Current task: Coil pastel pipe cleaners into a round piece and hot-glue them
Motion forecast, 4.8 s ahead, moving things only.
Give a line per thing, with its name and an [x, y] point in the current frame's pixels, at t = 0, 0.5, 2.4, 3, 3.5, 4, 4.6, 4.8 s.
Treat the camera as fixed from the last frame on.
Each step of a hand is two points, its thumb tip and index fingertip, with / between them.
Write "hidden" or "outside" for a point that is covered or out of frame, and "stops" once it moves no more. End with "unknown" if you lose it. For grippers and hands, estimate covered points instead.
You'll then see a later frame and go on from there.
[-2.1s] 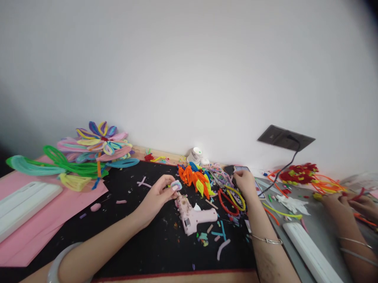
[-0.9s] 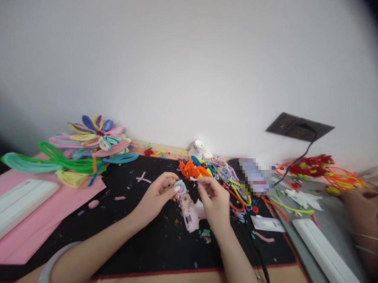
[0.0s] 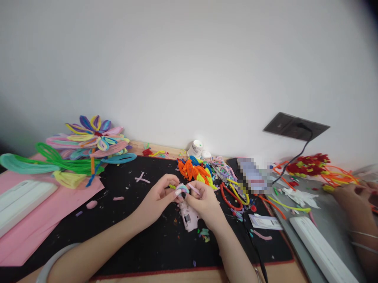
short lilac pipe cleaner: [194, 189] [195, 190] [194, 182] [188, 184] stops
right hand: [184, 195]/[186, 194] [184, 197]/[185, 195] [199, 182]/[193, 187] [195, 186]/[191, 188] [192, 188]/[189, 192] [193, 186]/[190, 193] [193, 187]/[187, 191] [192, 188]/[186, 184]

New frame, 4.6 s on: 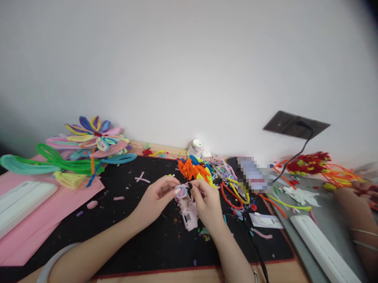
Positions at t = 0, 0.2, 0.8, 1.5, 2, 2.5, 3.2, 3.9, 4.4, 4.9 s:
right hand: [193, 187]/[187, 190] [192, 187]/[186, 184] [192, 187]/[185, 184] [194, 188]/[190, 187] [197, 186]/[194, 186] [197, 186]/[193, 187] [196, 187]/[192, 187] [197, 185]/[191, 184] [195, 186]/[187, 186] [192, 189]/[184, 187]

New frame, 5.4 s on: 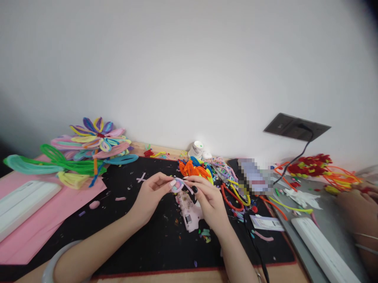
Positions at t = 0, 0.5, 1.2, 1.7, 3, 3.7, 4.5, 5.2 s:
right hand: [195, 187]/[183, 184] [190, 193]/[186, 185] [186, 194]/[181, 184] [185, 194]/[181, 184] [184, 194]/[180, 188] [184, 194]/[180, 189] [197, 188]/[189, 181] [192, 189]/[184, 187]

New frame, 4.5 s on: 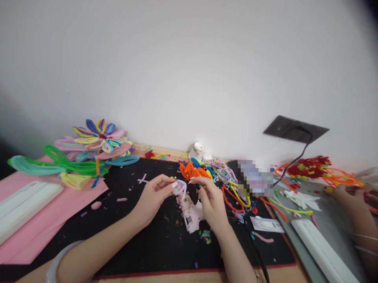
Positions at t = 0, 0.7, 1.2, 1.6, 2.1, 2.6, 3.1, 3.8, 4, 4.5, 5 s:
right hand: [198, 189]/[191, 182] [193, 190]/[185, 188] [195, 187]/[186, 187] [194, 189]/[187, 188] [188, 192]/[186, 186] [188, 191]/[184, 188] stops

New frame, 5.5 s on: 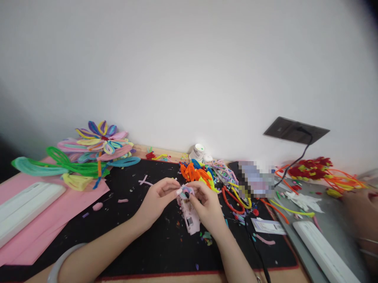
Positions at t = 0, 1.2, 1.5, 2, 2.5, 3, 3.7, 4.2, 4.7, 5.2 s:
pastel pipe cleaner coil: [185, 193] [185, 195] [187, 195] [187, 199] [188, 200] [189, 202] [189, 204] [189, 204] [188, 204] [192, 195]
short lilac pipe cleaner: [190, 189] [190, 192] [192, 191] [191, 194] [193, 195] [193, 197] [193, 200] [193, 199] [193, 199] [196, 191]
left hand: [182, 191]/[179, 188] [182, 194]/[181, 192] [180, 190]/[182, 190] [182, 193]/[181, 189] [181, 194]/[183, 194] [182, 197]/[183, 197] [185, 201]/[183, 199] [185, 200]/[183, 198] [183, 196]/[182, 199] [178, 183]/[179, 172]
right hand: [189, 195]/[185, 189] [189, 197]/[184, 192] [190, 196]/[186, 190] [188, 199]/[185, 194] [189, 201]/[188, 195] [190, 203]/[188, 197] [190, 206]/[186, 199] [189, 205]/[190, 191] [189, 205]/[190, 192] [193, 195]/[196, 185]

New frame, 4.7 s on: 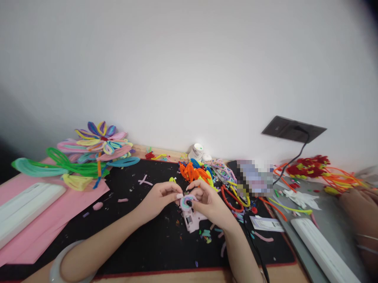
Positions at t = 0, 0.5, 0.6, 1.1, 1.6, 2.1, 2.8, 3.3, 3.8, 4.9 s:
pastel pipe cleaner coil: [187, 202] [191, 193] [191, 192] [187, 192] [186, 194] [185, 193] [180, 188] stops
short lilac pipe cleaner: [191, 197] [195, 189] [195, 188] [191, 188] [191, 190] [189, 190] [186, 185] stops
left hand: [182, 195]/[181, 197] [177, 182]/[178, 172] [178, 183]/[177, 170] [182, 194]/[181, 188] [181, 195]/[182, 190] [181, 192]/[178, 189] [178, 187]/[173, 182] [178, 186]/[175, 184] [178, 186]/[175, 186] [178, 186]/[175, 183]
right hand: [188, 203]/[189, 191] [191, 194]/[195, 184] [191, 193]/[195, 183] [188, 194]/[191, 187] [189, 195]/[187, 189] [187, 197]/[183, 189] [191, 193]/[189, 184] [191, 192]/[186, 186] stops

